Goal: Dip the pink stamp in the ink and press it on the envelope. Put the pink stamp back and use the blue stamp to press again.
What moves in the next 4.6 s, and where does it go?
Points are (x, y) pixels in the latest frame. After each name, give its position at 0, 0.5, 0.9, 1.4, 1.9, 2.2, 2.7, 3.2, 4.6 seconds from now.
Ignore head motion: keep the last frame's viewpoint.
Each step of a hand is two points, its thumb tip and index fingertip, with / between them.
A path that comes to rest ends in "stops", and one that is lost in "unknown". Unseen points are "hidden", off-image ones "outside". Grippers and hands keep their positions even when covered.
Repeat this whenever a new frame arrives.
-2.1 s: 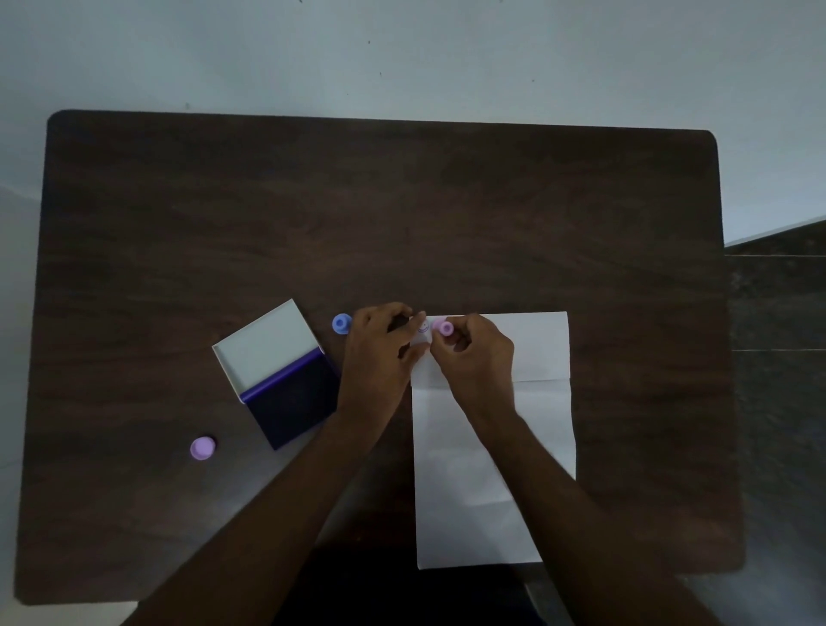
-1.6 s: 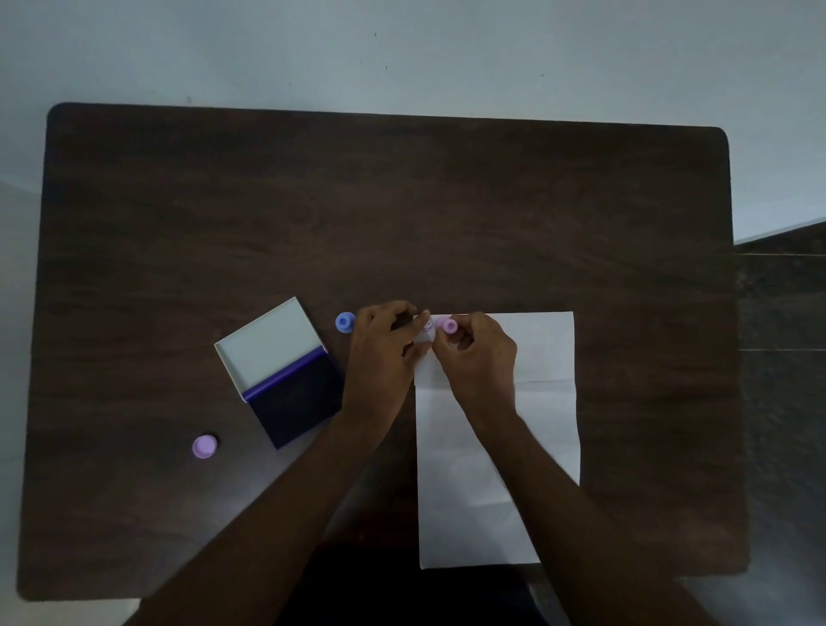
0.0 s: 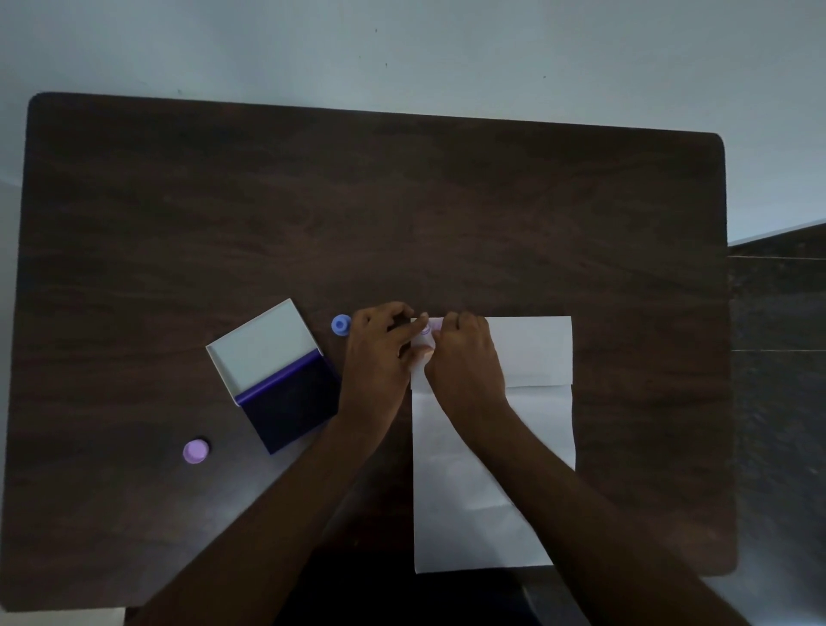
pink stamp: (436, 325) (438, 326) (477, 342) (469, 344) (347, 413) (292, 451) (262, 475) (245, 475) (254, 473)
pink stamp cap: (195, 452) (195, 452) (195, 452) (195, 452) (195, 452) (195, 452) (194, 452) (149, 503) (259, 458)
left hand: (416, 344)/(401, 319) (416, 344)/(402, 321) (424, 344)/(413, 312) (437, 349)/(412, 314) (315, 451)/(306, 428) (191, 477)/(159, 451) (199, 460)/(186, 443) (151, 518)/(140, 487) (255, 477)/(252, 457)
right hand: (423, 337)/(430, 319) (426, 338)/(428, 324) (471, 340)/(471, 342) (465, 344)/(469, 337) (361, 417)/(349, 401) (306, 459)/(287, 442) (270, 490)/(257, 461) (250, 490)/(239, 465) (240, 479)/(249, 468)

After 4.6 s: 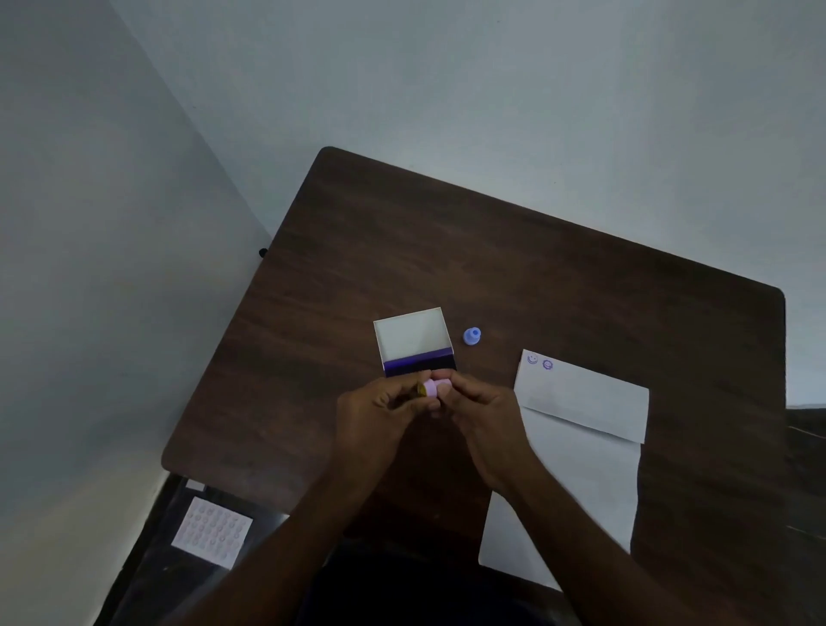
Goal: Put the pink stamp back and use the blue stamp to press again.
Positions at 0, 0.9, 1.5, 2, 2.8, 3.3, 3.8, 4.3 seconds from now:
pink stamp: (443, 386) (499, 330) stops
blue stamp: (472, 336) (472, 336) (466, 335) (467, 354) (453, 389) (424, 397) (404, 396) (411, 391)
blue stamp cap: hidden hidden hidden (460, 353) (447, 388) (372, 400) (331, 404) (337, 406)
left hand: (431, 396)/(429, 384) (439, 377)/(445, 361) (427, 393)/(439, 374) (431, 385)/(434, 367) (447, 399)/(438, 378) (378, 414)/(374, 390) (338, 413)/(329, 394) (344, 414)/(333, 390)
right hand: (436, 386)/(431, 388) (495, 327)/(497, 330) (458, 358)/(468, 333) (472, 356)/(470, 349) (461, 393)/(451, 383) (436, 400)/(423, 387) (417, 397)/(403, 387) (423, 395)/(404, 384)

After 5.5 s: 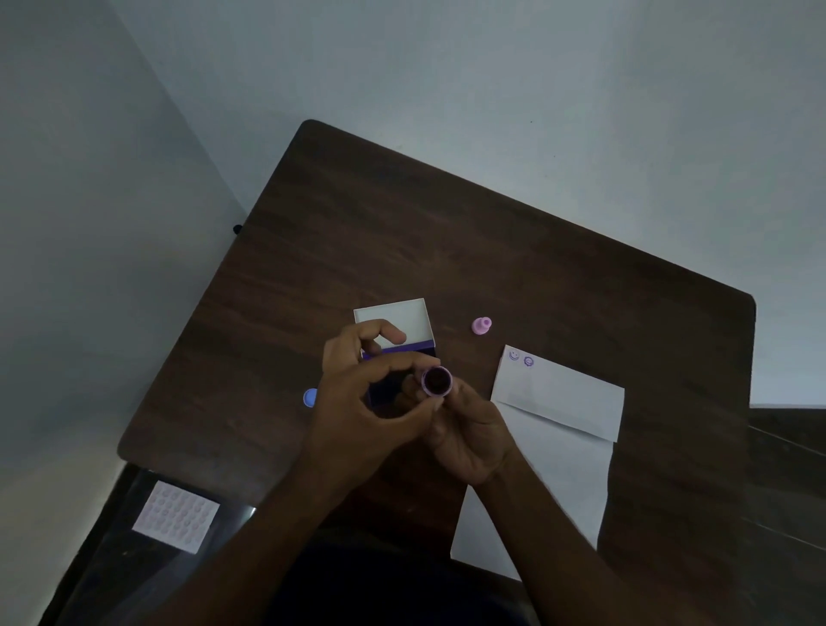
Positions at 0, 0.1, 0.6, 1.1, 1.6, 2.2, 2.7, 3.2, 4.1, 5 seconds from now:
blue stamp: (436, 381) (436, 377) (407, 366) (395, 372) hidden hidden hidden hidden hidden (406, 374)
left hand: (435, 403)/(414, 360) (433, 397)/(413, 353) (396, 407)/(357, 344) (386, 407)/(363, 344) stops
right hand: (430, 387)/(403, 366) (434, 381)/(408, 364) (405, 376)/(406, 368) (389, 395)/(392, 370) (390, 387)/(394, 367) (382, 384)/(390, 361) (382, 384)/(390, 360) (381, 385)/(390, 362) (382, 388)/(391, 361) (398, 373)/(401, 371)

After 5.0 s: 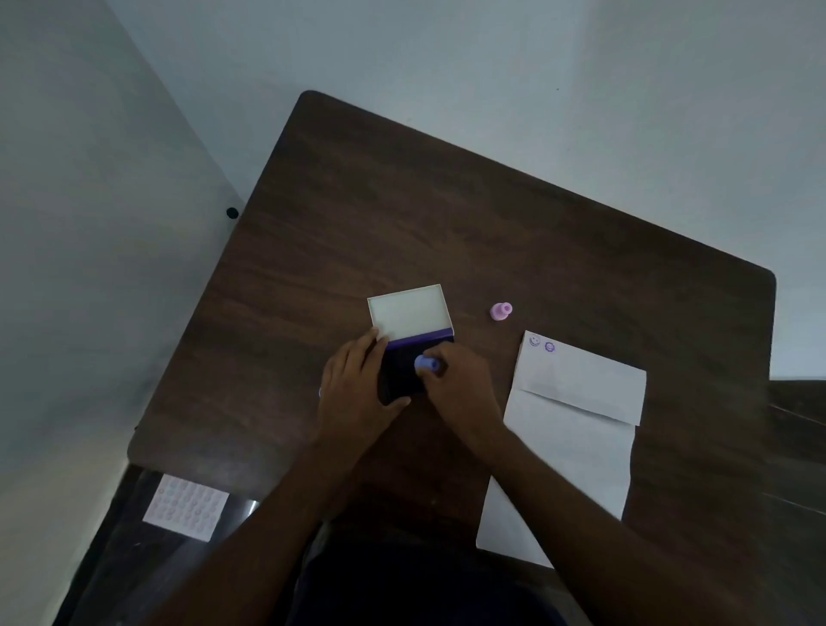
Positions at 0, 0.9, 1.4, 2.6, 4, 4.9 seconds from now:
blue stamp: (427, 365) (561, 374) (592, 383) (569, 351) (558, 349) (591, 361)
left hand: (410, 400)/(382, 336) (552, 404)/(529, 349) (574, 408)/(546, 356) (545, 363)/(537, 338) (544, 363)/(538, 337) (549, 363)/(543, 332)
right hand: (419, 364)/(422, 362) (560, 373)/(533, 347) (607, 381)/(566, 352) (557, 352)/(572, 354) (547, 340)/(558, 343) (578, 360)/(594, 367)

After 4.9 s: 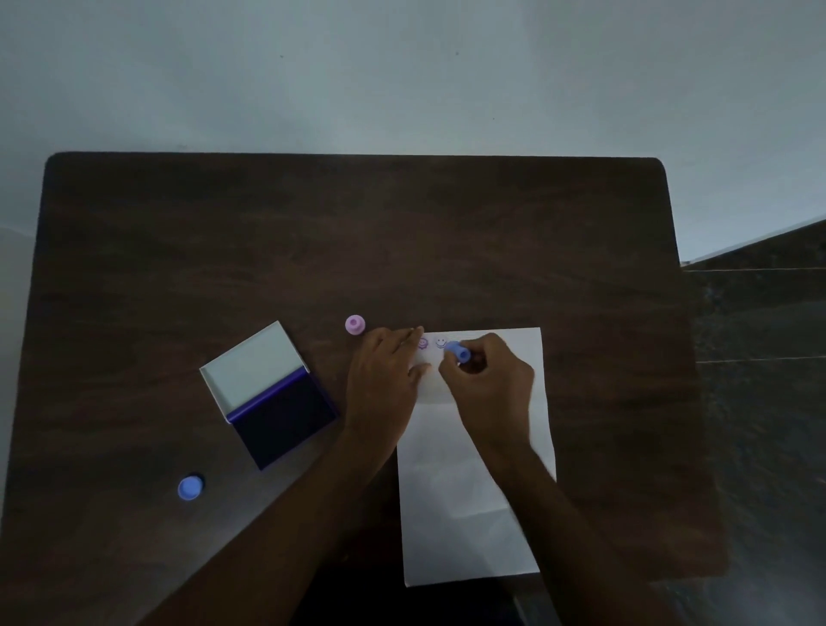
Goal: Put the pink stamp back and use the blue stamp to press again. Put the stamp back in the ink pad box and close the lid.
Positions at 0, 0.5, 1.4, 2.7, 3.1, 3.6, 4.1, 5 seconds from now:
blue stamp: (457, 351) (399, 377) (239, 458) (211, 468) (231, 455) (250, 426) (319, 336) hidden
blue stamp cap: (190, 488) (190, 488) (190, 488) (194, 482) (196, 480) (246, 425) hidden hidden
left hand: (425, 362)/(412, 329) (357, 408)/(340, 370) (210, 504)/(168, 482) (204, 490)/(184, 459) (214, 482)/(175, 455) (243, 442)/(216, 387) (221, 418)/(218, 384) (190, 406)/(181, 386)
right hand: (444, 355)/(461, 356) (411, 377)/(393, 374) (233, 476)/(218, 452) (221, 474)/(192, 470) (239, 459)/(217, 458) (260, 429)/(250, 423) (313, 331)/(335, 337) (285, 356)/(280, 332)

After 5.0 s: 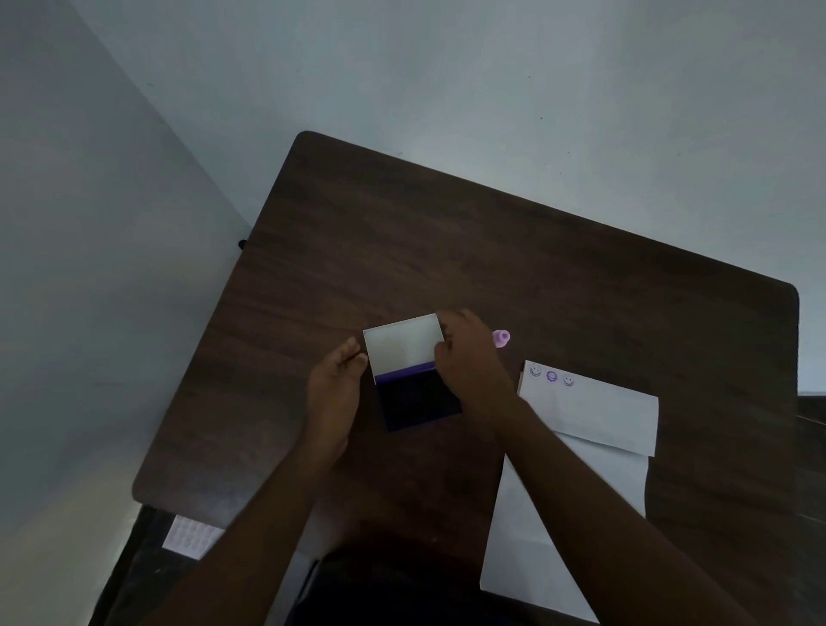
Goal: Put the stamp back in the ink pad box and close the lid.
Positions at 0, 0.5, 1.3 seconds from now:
ink pad box lid: (404, 345) (404, 344) (419, 396)
left hand: (361, 357)/(353, 339) (361, 350)/(355, 332) (366, 407)/(371, 397)
right hand: (442, 344)/(440, 323) (446, 347)/(437, 323) (470, 383)/(463, 384)

